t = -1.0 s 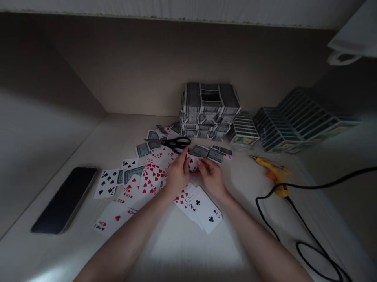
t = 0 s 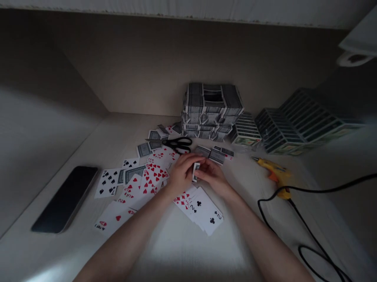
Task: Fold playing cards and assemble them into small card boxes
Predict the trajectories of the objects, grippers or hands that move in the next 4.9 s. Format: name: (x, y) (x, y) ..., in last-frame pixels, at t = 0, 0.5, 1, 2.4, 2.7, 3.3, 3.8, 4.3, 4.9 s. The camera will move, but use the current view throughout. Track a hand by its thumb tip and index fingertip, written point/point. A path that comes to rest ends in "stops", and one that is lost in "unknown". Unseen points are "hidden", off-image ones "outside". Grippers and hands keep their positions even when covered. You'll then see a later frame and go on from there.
folded playing card with black pips: (196, 172) (197, 170) (208, 160) (203, 163) (203, 164) (202, 163) (202, 163) (202, 164) (197, 165)
folded playing card with red pips: hidden hidden (188, 157) (196, 166) (196, 167) (195, 166) (196, 165) (195, 166) (192, 168)
left hand: (193, 167)/(204, 159) (192, 164)/(200, 158) (182, 156)/(183, 153) (200, 174)/(201, 154) (198, 174)/(202, 155) (200, 173)/(201, 155) (204, 174)/(200, 154) (204, 175)/(200, 156) (201, 175)/(199, 158)
right hand: (195, 173)/(199, 166) (197, 169)/(195, 162) (214, 156)/(206, 163) (204, 161)/(204, 154) (203, 162)/(203, 155) (201, 161)/(201, 155) (201, 161)/(199, 154) (201, 162)/(200, 155) (197, 166)/(197, 156)

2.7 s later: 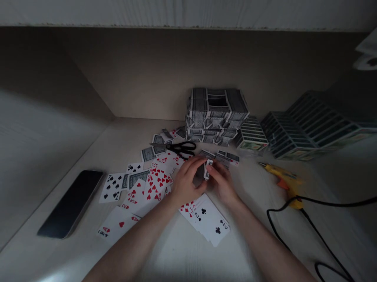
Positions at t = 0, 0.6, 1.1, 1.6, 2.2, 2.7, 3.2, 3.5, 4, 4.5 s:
left hand: (203, 180)/(206, 161) (205, 179)/(206, 160) (209, 180)/(205, 159) (209, 181)/(205, 161) (205, 181)/(203, 163) (209, 184)/(207, 164) (211, 185)/(206, 164) stops
right hand: (208, 168)/(208, 160) (206, 167)/(205, 160) (206, 167)/(204, 159) (205, 168)/(204, 161) (202, 172)/(202, 161) (204, 172)/(204, 165) (204, 171)/(204, 165) (204, 172)/(200, 163) (205, 170)/(201, 164) (203, 176)/(200, 165)

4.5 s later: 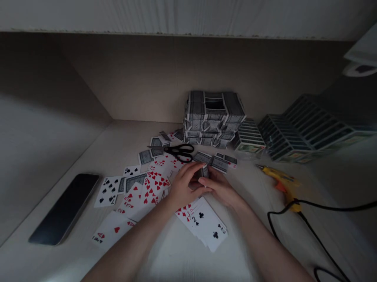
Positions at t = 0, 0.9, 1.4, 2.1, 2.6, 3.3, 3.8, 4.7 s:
folded playing card with black pips: (204, 173) (204, 177) (213, 167) (207, 167) (204, 166) stops
left hand: (210, 189)/(206, 166) (210, 193)/(206, 166) (198, 176)/(198, 161) (202, 175)/(199, 168) (199, 176)/(202, 173) (198, 176)/(204, 162) (200, 177)/(207, 165) (197, 175)/(205, 164)
right hand: (201, 180)/(197, 168) (204, 176)/(199, 170) (204, 174)/(211, 159) (200, 177)/(209, 158) (211, 166)/(208, 162) (211, 165)/(208, 164) (211, 167)/(212, 166) (204, 173)/(204, 166)

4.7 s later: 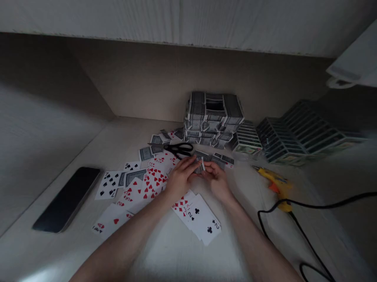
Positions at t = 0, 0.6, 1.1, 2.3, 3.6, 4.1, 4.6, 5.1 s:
folded playing card with black pips: (200, 166) (192, 174) (191, 178) (203, 163) (202, 171) (202, 171) (202, 171) hidden
two of clubs card: (203, 220) (203, 220) (203, 220) (203, 220) (211, 236) (199, 216) (200, 182) (205, 166)
two of spades card: (193, 219) (193, 219) (193, 219) (193, 219) hidden hidden (195, 192) (196, 170)
small pile of red-suit playing cards: (183, 206) (183, 206) (183, 206) (183, 206) (190, 213) (194, 218) (195, 212) (195, 212)
left hand: (195, 173)/(202, 162) (195, 166)/(194, 171) (196, 166)/(196, 169) (191, 161)/(192, 160) (194, 164)/(196, 167) (195, 164)/(196, 168) (190, 163)/(194, 172) (197, 169)/(196, 171)
right hand: (201, 171)/(201, 165) (196, 174)/(197, 173) (195, 174)/(198, 175) (213, 164)/(215, 157) (215, 259)/(193, 203) (198, 202)/(204, 194) (208, 177)/(211, 182) (213, 169)/(214, 170)

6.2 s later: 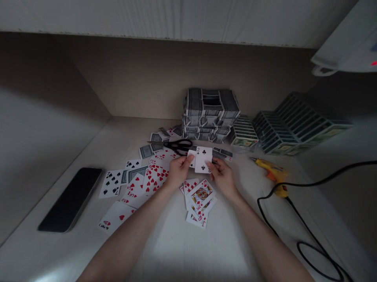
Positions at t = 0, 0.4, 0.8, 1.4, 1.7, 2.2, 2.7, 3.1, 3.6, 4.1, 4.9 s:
two of spades card: (192, 159) (192, 159) (193, 159) (192, 161) (191, 165) (191, 163) (191, 165) (190, 165) (190, 164) (191, 165) (214, 160)
right hand: (207, 163)/(207, 161) (209, 163)/(209, 168) (212, 161)/(210, 170) (209, 163)/(210, 160) (209, 162)/(209, 161) (208, 163)/(208, 161) (206, 165)/(205, 162) (206, 164)/(205, 164) (205, 164)/(205, 164) (206, 164)/(205, 164) (208, 163)/(209, 164)

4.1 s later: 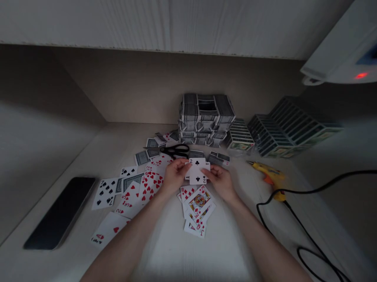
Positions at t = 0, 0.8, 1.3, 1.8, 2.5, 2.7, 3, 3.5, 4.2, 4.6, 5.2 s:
two of spades card: (188, 171) (211, 166) (212, 167) (211, 167) (211, 166) (211, 167) (211, 168) (209, 170) (209, 170) (209, 170) (212, 167)
left hand: (192, 165)/(190, 163) (195, 170)/(198, 166) (198, 170)/(200, 168) (200, 171)/(199, 168) (199, 170)/(196, 171) (199, 169)/(197, 170) (198, 168)/(197, 170) (196, 170)/(196, 169) (195, 169)/(195, 174) (195, 169)/(193, 178) (196, 170)/(197, 171)

